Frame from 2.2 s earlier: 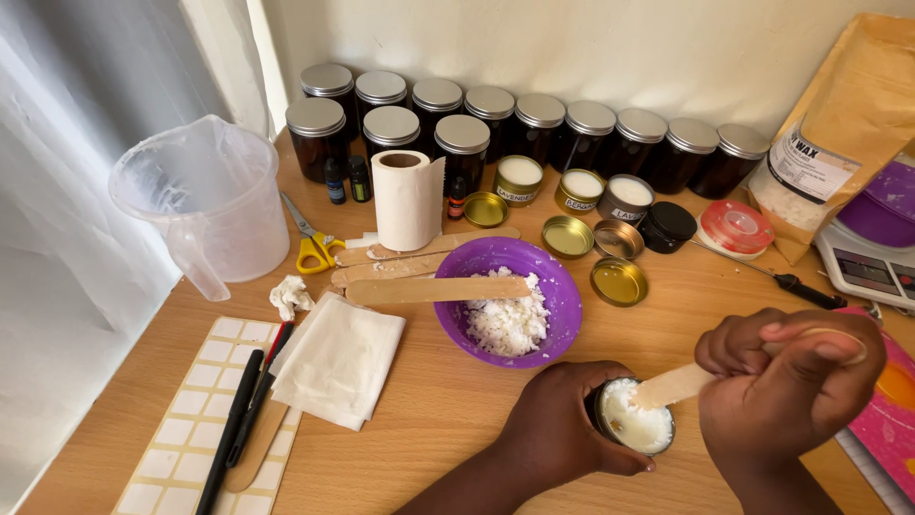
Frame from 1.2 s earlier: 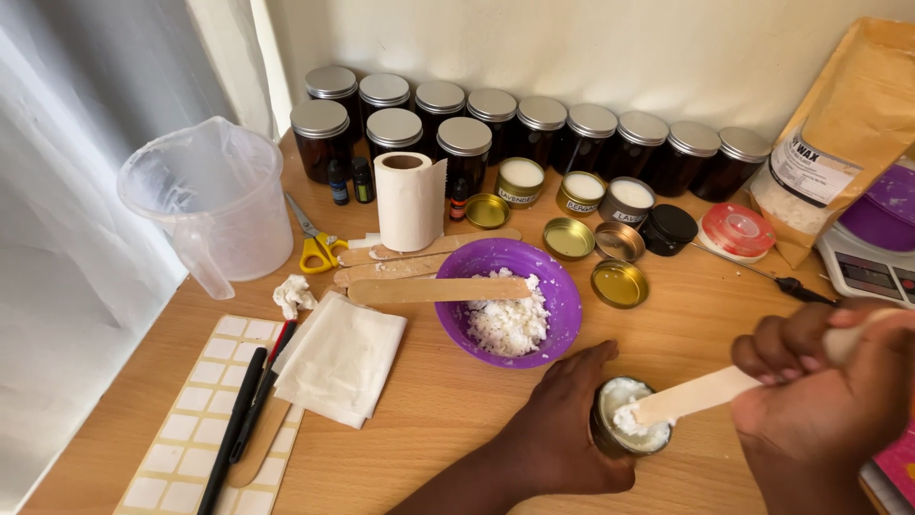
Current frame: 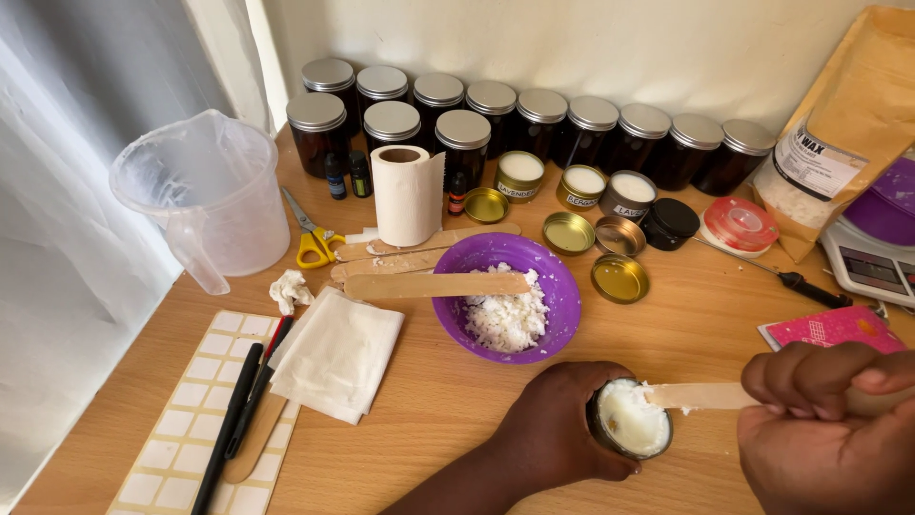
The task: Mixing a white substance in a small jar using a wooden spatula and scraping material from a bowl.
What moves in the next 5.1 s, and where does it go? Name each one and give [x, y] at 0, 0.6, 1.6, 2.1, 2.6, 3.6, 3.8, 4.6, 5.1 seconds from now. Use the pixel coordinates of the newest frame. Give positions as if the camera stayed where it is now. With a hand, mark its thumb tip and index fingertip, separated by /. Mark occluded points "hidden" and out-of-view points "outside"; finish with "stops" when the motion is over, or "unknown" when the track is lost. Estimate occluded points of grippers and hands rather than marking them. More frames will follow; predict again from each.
wooden spatula: [772, 398] [744, 380] [791, 397] [765, 406] [722, 374] [712, 366] [744, 388] [706, 387] [720, 370]
left hand: [633, 473]/[638, 394] [633, 476]/[639, 395] [609, 471]/[618, 349] [623, 463]/[634, 382] [621, 468]/[634, 389] [625, 456]/[608, 351] [643, 468]/[608, 356] [627, 460]/[623, 384] [618, 460]/[614, 356]
right hand: [836, 393]/[879, 399] [899, 383]/[817, 372] outside/[872, 387] outside/[814, 414] [854, 370]/[763, 369] [854, 318]/[766, 336] outside/[800, 374] [813, 395]/[737, 393] [867, 325]/[772, 347]

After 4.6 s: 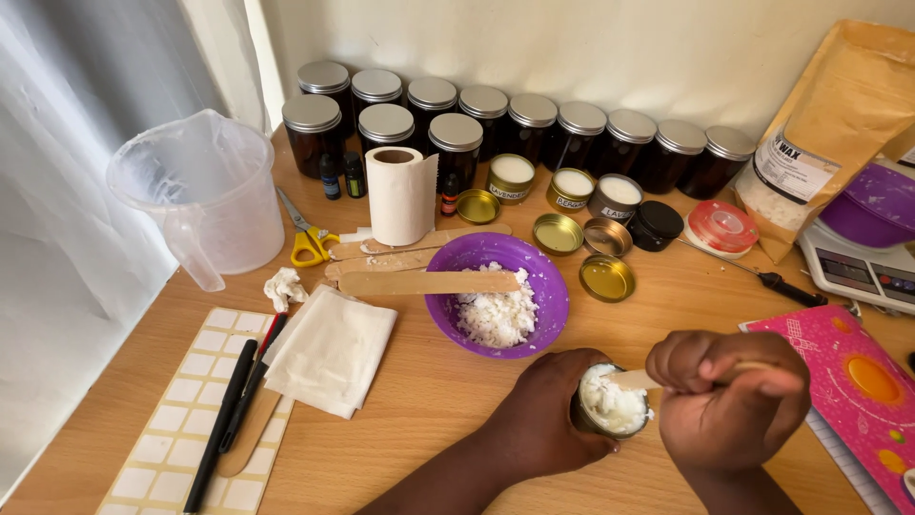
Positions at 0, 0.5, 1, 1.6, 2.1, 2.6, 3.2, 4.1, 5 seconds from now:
wooden spatula: [686, 375] [700, 360] [727, 410] [733, 415] [706, 388] [704, 362] [691, 344] [692, 406] [738, 398]
left hand: [614, 450]/[611, 378] [605, 450]/[602, 351] [617, 460]/[609, 369] [617, 459]/[608, 373] [612, 460]/[607, 375] [617, 462]/[611, 377] [616, 463]/[598, 339] [612, 455]/[609, 378] [596, 451]/[595, 336]
right hand: [783, 379]/[716, 381] [832, 314]/[749, 338] [861, 453]/[771, 416] [858, 475]/[779, 426] [821, 424]/[745, 403] [824, 350]/[747, 353] [807, 289]/[730, 315] [791, 459]/[719, 429] [878, 425]/[801, 409]

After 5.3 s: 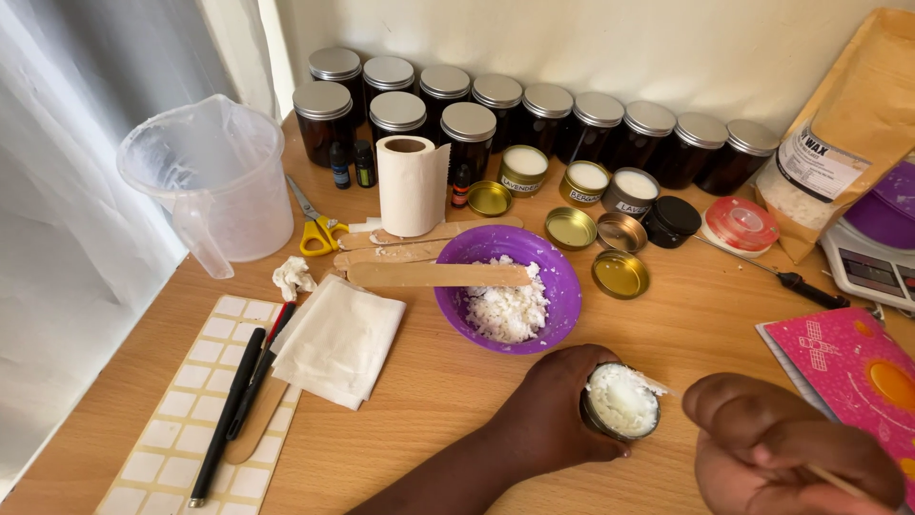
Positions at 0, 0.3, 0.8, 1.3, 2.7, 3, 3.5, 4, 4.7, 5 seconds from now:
wooden spatula: [743, 435] [757, 406] [666, 435] [707, 376] [724, 408] [731, 366] [782, 410] [757, 418] [758, 435] [732, 417]
left hand: [626, 457]/[620, 374] [627, 457]/[624, 376] [626, 456]/[623, 385] [624, 448]/[628, 376] [629, 458]/[630, 368] [630, 460]/[634, 354] [625, 460]/[641, 345] [618, 457]/[659, 369] [627, 460]/[616, 338] [628, 469]/[625, 365]
right hand: outside/[772, 459] outside/[832, 431] [649, 464]/[696, 490] [835, 388]/[739, 384] [853, 462]/[748, 423] [900, 338]/[790, 346] outside/[842, 424] [908, 462]/[779, 430] outside/[779, 448] [866, 485]/[769, 440]

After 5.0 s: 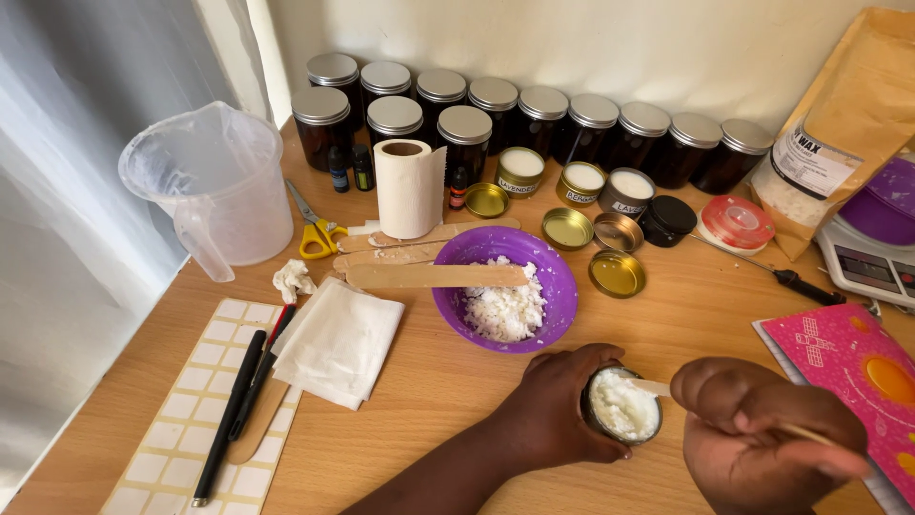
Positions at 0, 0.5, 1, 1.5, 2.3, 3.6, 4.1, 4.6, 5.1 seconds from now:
wooden spatula: [722, 409] [711, 345] [770, 411] [764, 406] [769, 389] [738, 375] [750, 403] [714, 374] [719, 383]
left hand: [624, 463]/[621, 361] [619, 457]/[617, 347] [613, 457]/[612, 336] [622, 459]/[617, 360] [627, 469]/[621, 369] [596, 443]/[614, 339] [620, 459]/[620, 376] [616, 460]/[621, 375] [610, 451]/[613, 351]
right hand: [848, 470]/[759, 432] [859, 305]/[764, 323] outside/[821, 426] [912, 467]/[807, 420] [907, 375]/[841, 396] [900, 366]/[799, 373] [900, 455]/[801, 417] [834, 384]/[747, 380] [881, 374]/[771, 376]

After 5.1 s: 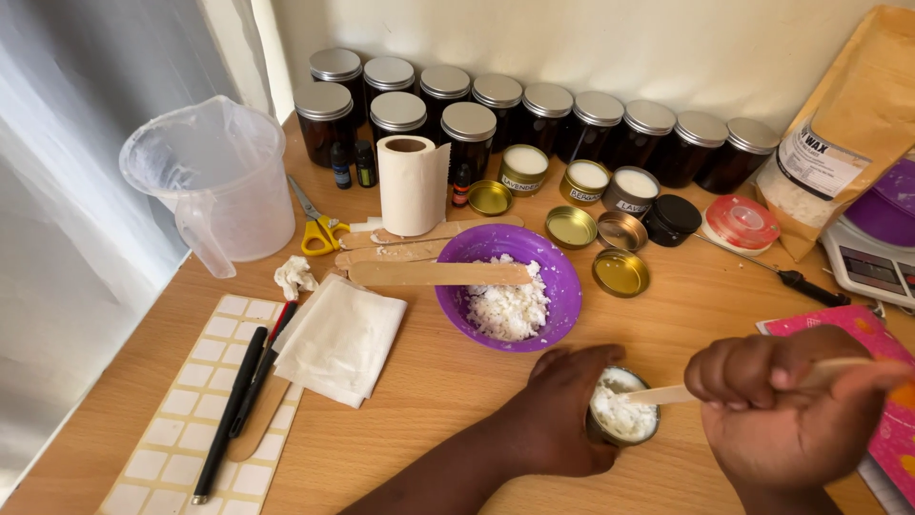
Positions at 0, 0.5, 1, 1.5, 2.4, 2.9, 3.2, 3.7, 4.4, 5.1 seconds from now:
small metal tin of white wax: [622, 408] [622, 405] [621, 409] [621, 404] [625, 410] [639, 421] [624, 358] [533, 235] [521, 239] [509, 242]
wooden spatula: [729, 386] [756, 417] [724, 390] [725, 372] [736, 397] [737, 355] [743, 336] [666, 259] [593, 374] [568, 356]
left hand: [614, 454]/[619, 352] [624, 465]/[618, 372] [624, 467]/[625, 383] [615, 454]/[619, 356] [622, 461]/[627, 378] [649, 454]/[643, 394] [632, 368]/[633, 315] [500, 253]/[552, 192] [493, 263]/[536, 211] [477, 264]/[522, 213]
right hand: [898, 379]/[782, 380] [902, 482]/[803, 429] [848, 414]/[755, 398] [868, 347]/[763, 379] [882, 437]/[774, 408] [855, 305]/[769, 343] [894, 298]/[852, 367] [696, 253]/[678, 257] [576, 364]/[548, 350] [569, 380]/[538, 338]

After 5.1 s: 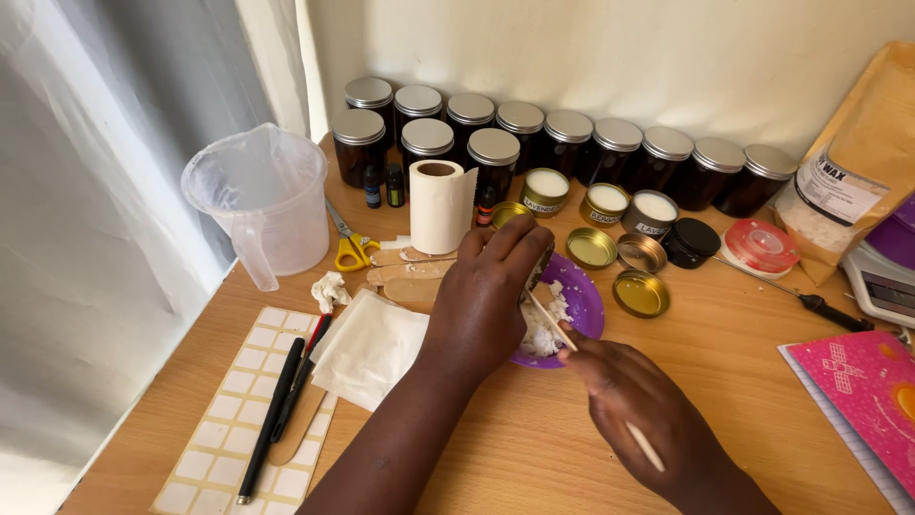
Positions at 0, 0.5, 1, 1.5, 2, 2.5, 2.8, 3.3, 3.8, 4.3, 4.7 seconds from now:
small metal tin of white wax: [538, 266] [535, 259] [533, 253] [536, 252] [538, 253] [545, 261] [536, 256] [535, 252] [518, 249] [519, 230] [531, 245]
wooden spatula: [595, 376] [635, 369] [645, 364] [673, 338] [649, 388] [676, 361] [695, 357] [679, 341] [673, 361] [679, 348] [717, 312]
left hand: [506, 286]/[550, 240] [501, 297]/[542, 237] [517, 300]/[574, 248] [525, 285]/[573, 251] [541, 292]/[578, 257] [548, 295]/[586, 266] [538, 287]/[578, 261] [532, 278]/[577, 254] [527, 278]/[562, 252] [496, 264]/[548, 231] [564, 274]/[515, 217]
right hand: [595, 400]/[566, 359] [637, 368]/[612, 355] [623, 373]/[631, 364] [684, 320]/[647, 328] [632, 396]/[623, 397] [676, 346]/[641, 356] [738, 334]/[675, 353] [734, 313]/[668, 328] [676, 339]/[631, 353] [690, 326]/[646, 342] [759, 298]/[715, 306]

